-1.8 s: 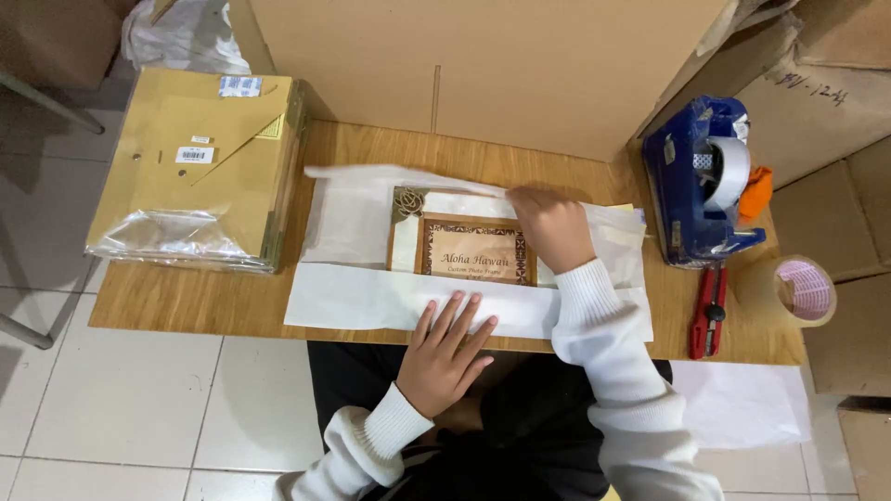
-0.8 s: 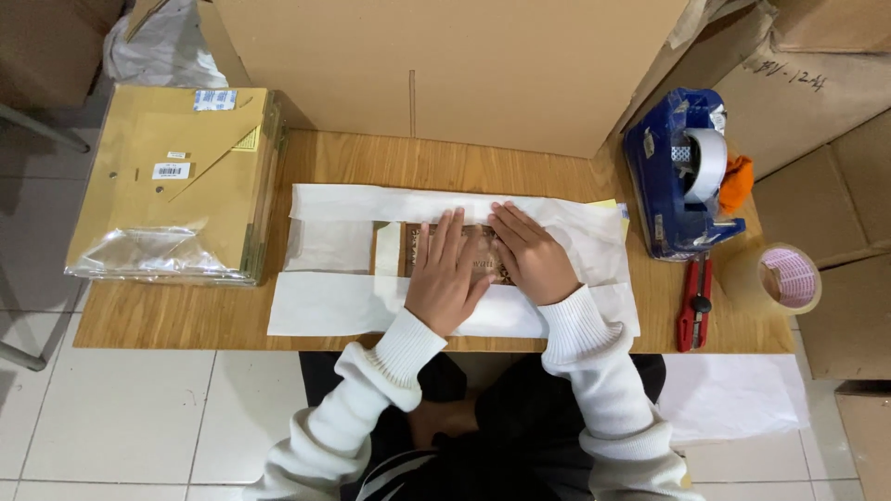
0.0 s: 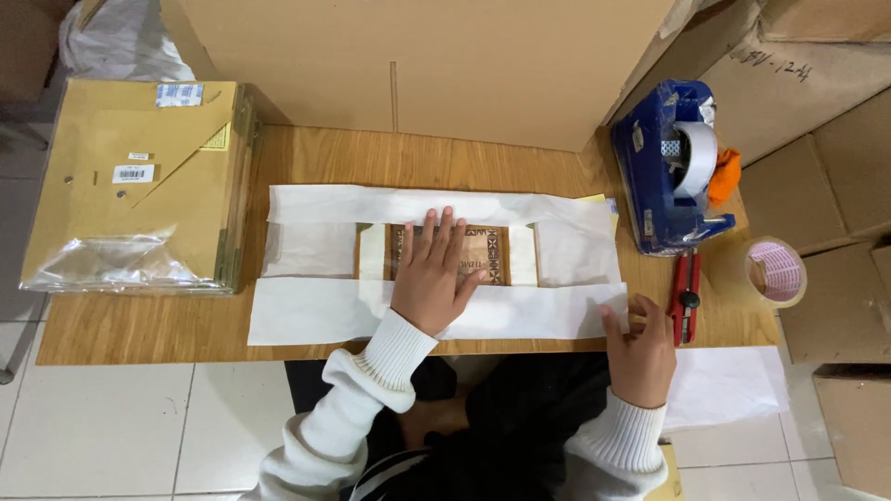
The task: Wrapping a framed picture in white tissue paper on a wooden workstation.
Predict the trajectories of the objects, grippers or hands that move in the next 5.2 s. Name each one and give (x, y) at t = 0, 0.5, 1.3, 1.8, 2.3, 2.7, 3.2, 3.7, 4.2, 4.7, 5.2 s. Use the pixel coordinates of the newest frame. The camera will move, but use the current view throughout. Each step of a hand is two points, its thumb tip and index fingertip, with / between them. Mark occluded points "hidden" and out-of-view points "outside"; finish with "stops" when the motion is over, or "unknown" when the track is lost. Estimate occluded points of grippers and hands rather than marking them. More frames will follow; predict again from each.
left hand: (485, 271)/(463, 221) (485, 271)/(463, 220) (485, 273)/(463, 222) (485, 273)/(464, 222) (486, 272)/(464, 222) (486, 274)/(477, 229) (515, 242)/(517, 216) (530, 236)/(533, 213) (532, 242)/(533, 211) (534, 245)/(541, 218) (531, 244)/(538, 218)
right hand: (601, 308)/(636, 298) (592, 317)/(632, 318) (594, 313)/(611, 313) (572, 322)/(573, 295) (543, 321)/(532, 292) (565, 316)/(597, 293) (595, 320)/(591, 305) (558, 308)/(657, 300) (560, 330)/(564, 298) (568, 285)/(573, 241) (600, 283)/(620, 254)

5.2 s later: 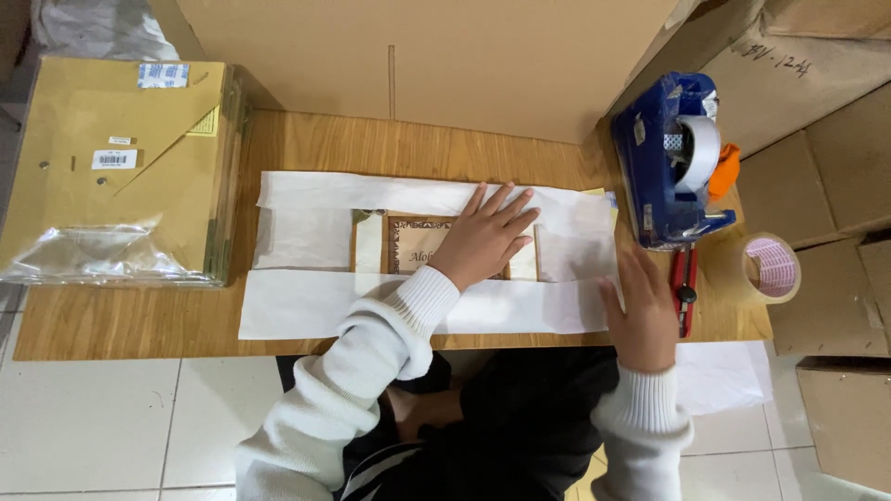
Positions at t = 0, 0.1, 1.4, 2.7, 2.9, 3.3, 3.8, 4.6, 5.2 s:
left hand: (532, 238)/(539, 211) (531, 238)/(539, 212) (546, 289)/(533, 215) (548, 295)/(542, 225) (549, 293)/(540, 218) (523, 256)/(518, 193) (522, 207)/(504, 173) (493, 190)/(498, 162) (311, 391)/(306, 354)
right hand: (600, 278)/(620, 250) (603, 294)/(630, 273) (557, 314)/(554, 304) (608, 202)/(591, 198) (579, 203)/(566, 196) (531, 205)/(525, 225) (513, 239)/(499, 210) (462, 284)/(480, 235) (467, 288)/(479, 235)

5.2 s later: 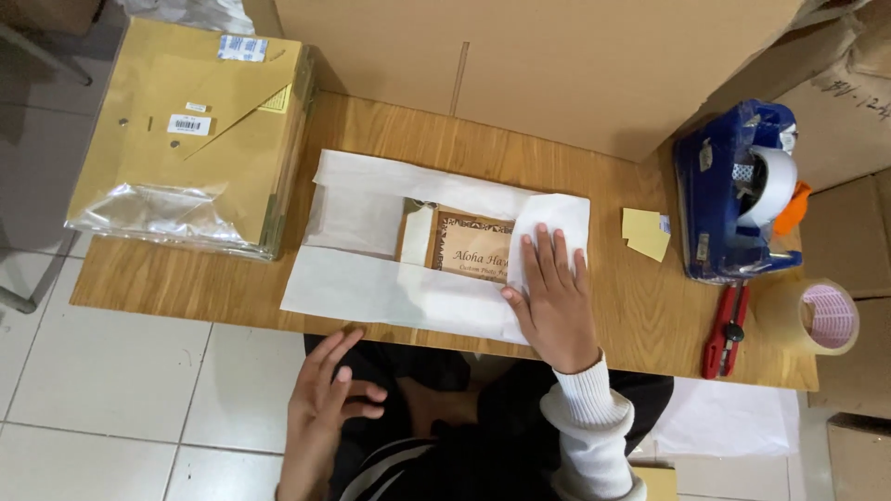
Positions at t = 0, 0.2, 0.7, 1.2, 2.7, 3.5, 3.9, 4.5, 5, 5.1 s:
white tissue paper sheet: (473, 256) (475, 254) (475, 254) (474, 256) (489, 257) (481, 277) (482, 276) (481, 266) stops
Aloha Hawaii photo frame: (482, 256) (482, 256) (482, 256) (482, 256) (482, 256) (482, 256) (482, 256) (498, 262) (547, 326) (538, 324)
left hand: (345, 368)/(340, 332) (340, 338)/(335, 307) (357, 299)/(324, 290) (370, 311)/(377, 281) (429, 308)/(399, 258) (402, 386)/(384, 376) (432, 333)/(427, 287) (424, 329)/(394, 267) (460, 430)/(471, 370) (480, 401)/(474, 412)
right hand: (506, 289)/(525, 237) (506, 288)/(525, 237) (508, 288)/(526, 238) (502, 287)/(525, 240) (654, 335)/(700, 333) (609, 417)/(608, 392) (614, 235)/(606, 215) (565, 277)/(578, 265) (621, 261)/(608, 211) (586, 245)/(570, 207)

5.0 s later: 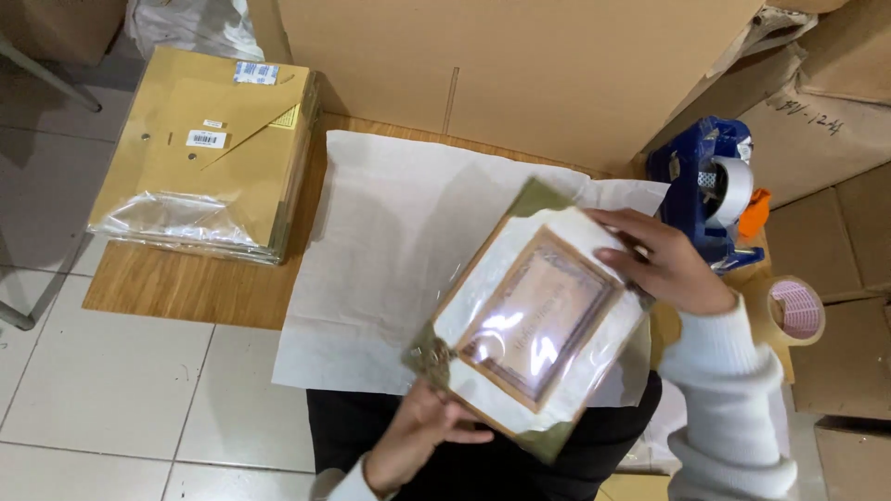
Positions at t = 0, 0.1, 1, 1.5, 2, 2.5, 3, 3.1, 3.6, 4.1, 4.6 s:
white tissue paper sheet: (473, 276) (473, 276) (473, 276) (473, 276) (473, 276) (473, 276) (475, 268) (476, 269) (480, 259) stops
Aloha Hawaii photo frame: (536, 317) (528, 318) (490, 263) stops
left hand: (458, 411)/(467, 361) (476, 391)/(471, 402) (457, 360)/(472, 361) (417, 329)/(411, 301) (445, 350)/(432, 286) (447, 353)/(436, 289) (425, 395)/(436, 384) (407, 382)/(424, 375) (408, 345)/(421, 341) (397, 336)/(384, 320) (340, 343)/(345, 333)
right hand: (600, 254)/(586, 210) (569, 242)/(553, 209) (532, 271)/(530, 229) (538, 290)/(550, 239) (535, 293)/(538, 257) (538, 290)/(541, 259) (505, 412)/(533, 391) (531, 390)/(536, 384) (556, 362)/(548, 350) (567, 351)/(563, 344) (626, 363)/(614, 351)

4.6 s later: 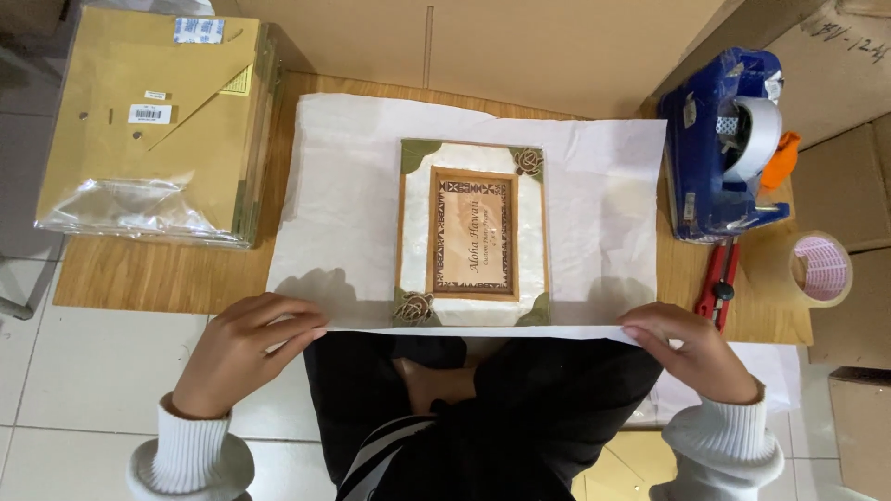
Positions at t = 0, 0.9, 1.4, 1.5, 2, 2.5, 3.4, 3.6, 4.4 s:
left hand: (319, 335)/(323, 324) (301, 298)/(284, 298) (416, 339)/(426, 319) (443, 342)/(464, 317) (470, 345)/(483, 313) (462, 341)/(481, 314) (464, 339)/(478, 312) (464, 338)/(478, 311) (363, 324)/(376, 304)
right hand: (629, 339)/(617, 325) (634, 315)/(636, 316) (628, 310)/(635, 313) (627, 308)/(643, 322) (495, 355)/(518, 309) (589, 353)/(618, 313) (639, 322)/(651, 336) (650, 325)/(673, 334) (572, 345)/(604, 302)

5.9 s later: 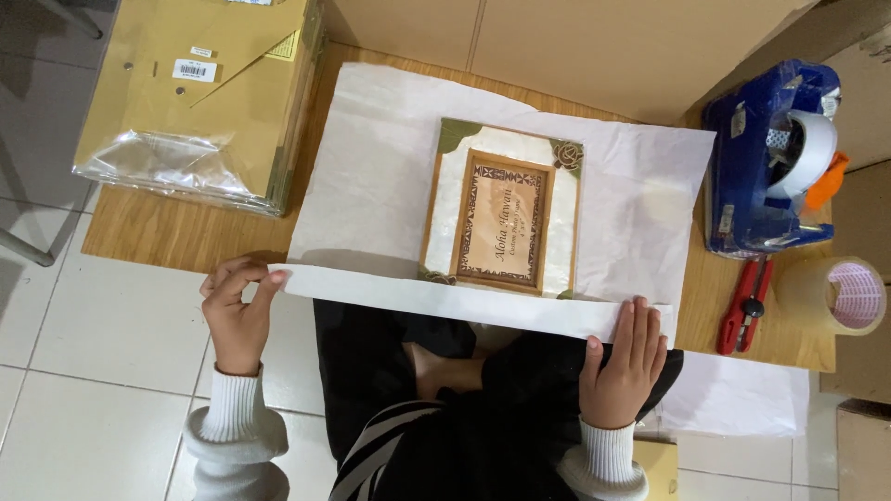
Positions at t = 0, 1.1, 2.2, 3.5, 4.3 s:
left hand: (286, 275)/(277, 283) (282, 291)/(274, 293) (448, 326)/(440, 286) (490, 345)/(479, 290) (528, 327)/(541, 297)
right hand: (592, 338)/(630, 305) (592, 338)/(629, 305) (584, 350)/(628, 309) (628, 331)/(663, 304) (546, 215)/(553, 167)

